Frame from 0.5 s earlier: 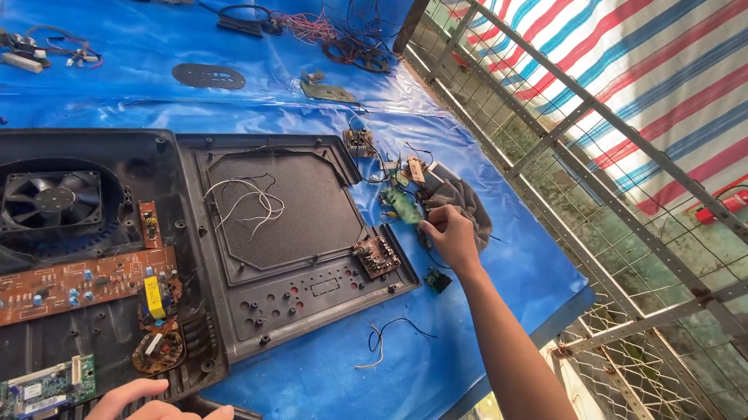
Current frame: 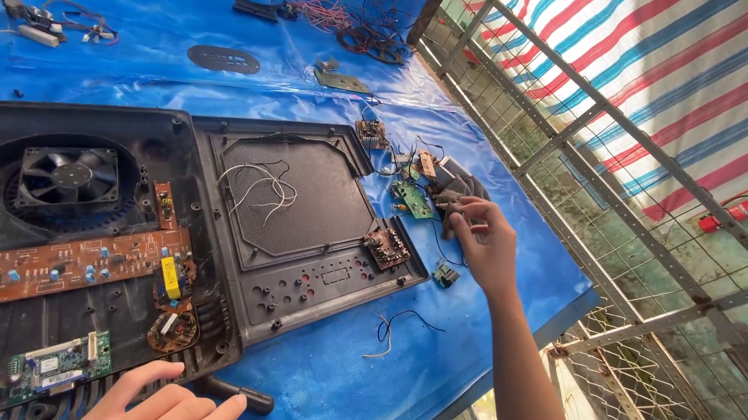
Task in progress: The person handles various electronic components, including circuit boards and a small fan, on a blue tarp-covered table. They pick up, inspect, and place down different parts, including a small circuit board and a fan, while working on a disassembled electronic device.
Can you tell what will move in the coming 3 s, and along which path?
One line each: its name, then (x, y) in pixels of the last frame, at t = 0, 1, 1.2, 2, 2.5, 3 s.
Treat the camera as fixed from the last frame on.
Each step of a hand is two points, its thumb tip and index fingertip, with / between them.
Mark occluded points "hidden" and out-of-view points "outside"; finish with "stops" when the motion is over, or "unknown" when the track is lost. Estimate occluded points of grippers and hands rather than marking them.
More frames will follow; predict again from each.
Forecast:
small green circuit board with black connector: (445, 274) (445, 274) (445, 274) (485, 275) (233, 226) (229, 251)
small dark brown circuit board with white connector: hidden outside outside outside (180, 341) (142, 315)
left hand: (214, 417)/(235, 396) outside outside outside (154, 386)/(145, 361) (112, 356)/(98, 323)
right hand: (454, 218)/(462, 216) outside/(269, 350) outside/(296, 340) (473, 275)/(488, 267) (230, 254)/(280, 226) (224, 279)/(249, 250)

